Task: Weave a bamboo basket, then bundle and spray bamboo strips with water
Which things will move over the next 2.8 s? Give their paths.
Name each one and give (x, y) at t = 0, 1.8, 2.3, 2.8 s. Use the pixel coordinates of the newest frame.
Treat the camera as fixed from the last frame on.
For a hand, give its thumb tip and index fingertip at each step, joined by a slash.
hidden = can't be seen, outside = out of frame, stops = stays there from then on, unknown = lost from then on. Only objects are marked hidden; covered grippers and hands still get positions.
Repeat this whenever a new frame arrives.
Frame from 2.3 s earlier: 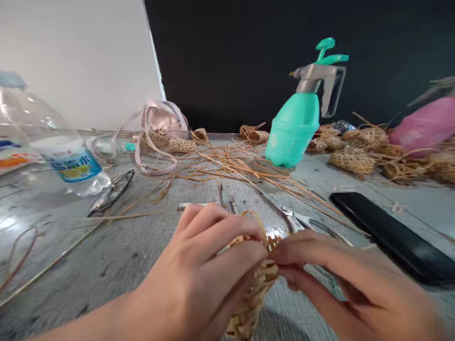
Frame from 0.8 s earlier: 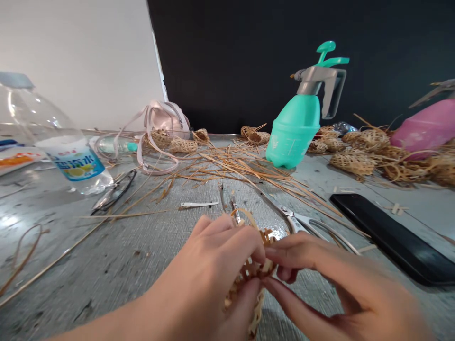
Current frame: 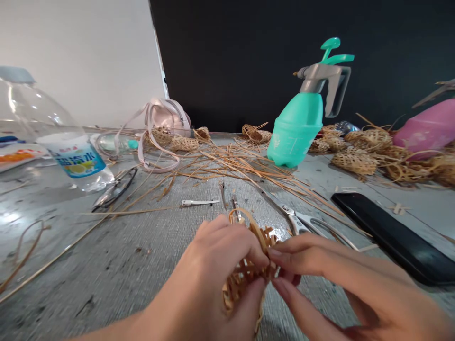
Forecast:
small woven bamboo basket: (250, 268) (246, 276) (247, 283) (243, 281)
left hand: (247, 275)/(265, 283) (243, 283)/(276, 280) (248, 284)/(277, 285) (255, 295)/(281, 296)
right hand: (285, 283)/(286, 284) (292, 283)/(302, 304) (293, 283)/(297, 299) unknown

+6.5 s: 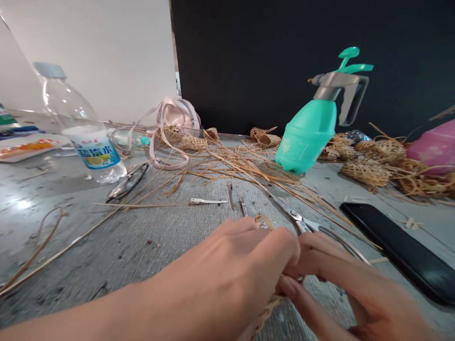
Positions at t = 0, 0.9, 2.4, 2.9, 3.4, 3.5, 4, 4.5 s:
small woven bamboo basket: (272, 270) (276, 258) (339, 176) (343, 171) stops
pile of loose bamboo strips: (251, 170) (251, 170) (251, 170) (251, 170) (251, 170) (251, 170) (224, 150) (225, 126)
left hand: (271, 278)/(295, 284) (276, 298)/(276, 258) (244, 256)/(254, 234) (241, 256)/(251, 245) (239, 256)/(247, 250) (237, 257)/(246, 251) (236, 254)/(245, 242) (233, 249)/(244, 240)
right hand: (279, 282)/(288, 301) (300, 265)/(309, 267) (351, 148)/(351, 153) unknown

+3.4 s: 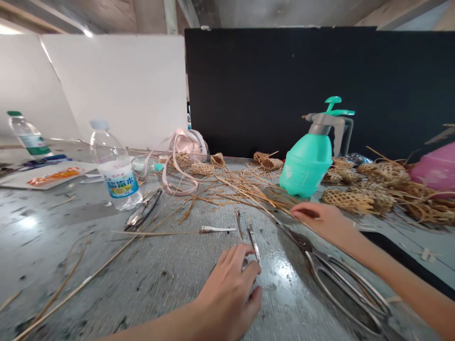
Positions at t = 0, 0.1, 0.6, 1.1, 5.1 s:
pile of loose bamboo strips: (247, 190) (247, 190) (235, 180) (238, 166) (222, 241)
left hand: (253, 289)/(261, 283) (252, 291)/(260, 284) (250, 286)/(258, 273) (246, 280)/(257, 270) (186, 164)/(183, 164)
right hand: (293, 214)/(291, 212) (269, 208)/(269, 201) (252, 182)/(254, 177) (256, 177)/(257, 172) (247, 192)/(250, 199)

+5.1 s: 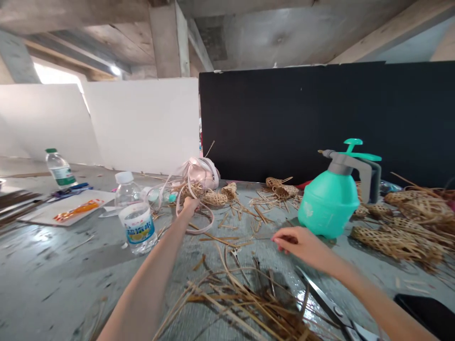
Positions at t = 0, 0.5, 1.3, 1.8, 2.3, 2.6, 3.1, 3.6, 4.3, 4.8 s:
pile of loose bamboo strips: (249, 305) (249, 305) (266, 313) (272, 255) (286, 252) stops
small bundle of long bamboo strips: hidden hidden hidden hidden hidden hidden (395, 251) (292, 288) (307, 313) (306, 317)
left hand: (202, 196)/(199, 195) (208, 195)/(203, 193) outside/(256, 315) (248, 257)/(248, 254) (242, 262)/(247, 272) (244, 263)/(250, 254) (247, 260)/(252, 264) (300, 286)/(288, 279) (294, 327)/outside (289, 317)/(294, 327)
right hand: (271, 241)/(274, 248) (336, 295)/(331, 307) (312, 335)/(289, 315) (302, 265)/(291, 251) outside (359, 306)/(341, 304) (385, 245)/(364, 235) unknown

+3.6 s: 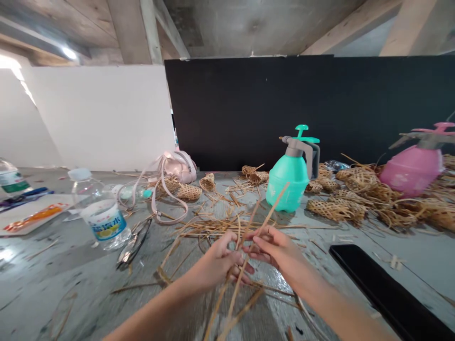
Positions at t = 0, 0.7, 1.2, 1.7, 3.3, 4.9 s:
small bundle of long bamboo strips: (243, 254) (255, 271) (255, 274) (253, 282) (200, 210) (194, 218)
left hand: (248, 250)/(242, 248) (244, 283)/(246, 300) (242, 277)/(245, 283) unknown

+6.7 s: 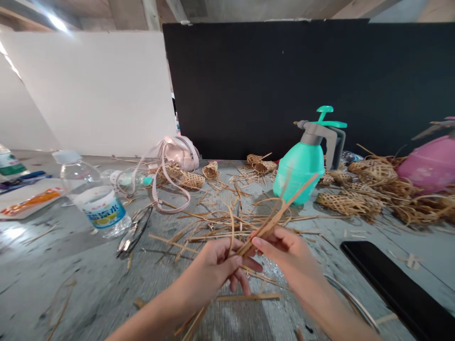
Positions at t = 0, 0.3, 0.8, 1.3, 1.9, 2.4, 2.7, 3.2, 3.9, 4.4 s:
small bundle of long bamboo strips: (243, 251) (241, 252) (228, 226) (155, 204) (205, 231) (193, 215) (184, 217) (191, 216) (186, 225) (189, 223)
bamboo strip with bent tip: hidden hidden hidden hidden hidden hidden hidden hidden (237, 207) (270, 188)
left hand: (253, 259)/(258, 262) (253, 256)/(258, 259) (234, 234)/(231, 242) (179, 193)/(174, 219) (234, 227)/(235, 227) (216, 215)/(225, 218) (205, 207)/(214, 204) (209, 206)/(212, 225) (203, 200)/(207, 225) (207, 203)/(219, 217)
right hand: (253, 238)/(251, 239) (255, 238)/(256, 238) (251, 261)/(249, 247) (269, 250)/(261, 252) (246, 267)/(242, 274) (250, 219)/(251, 217) (267, 208)/(266, 211) (224, 281)/(226, 290) (256, 205)/(257, 201) (272, 192)/(269, 189)

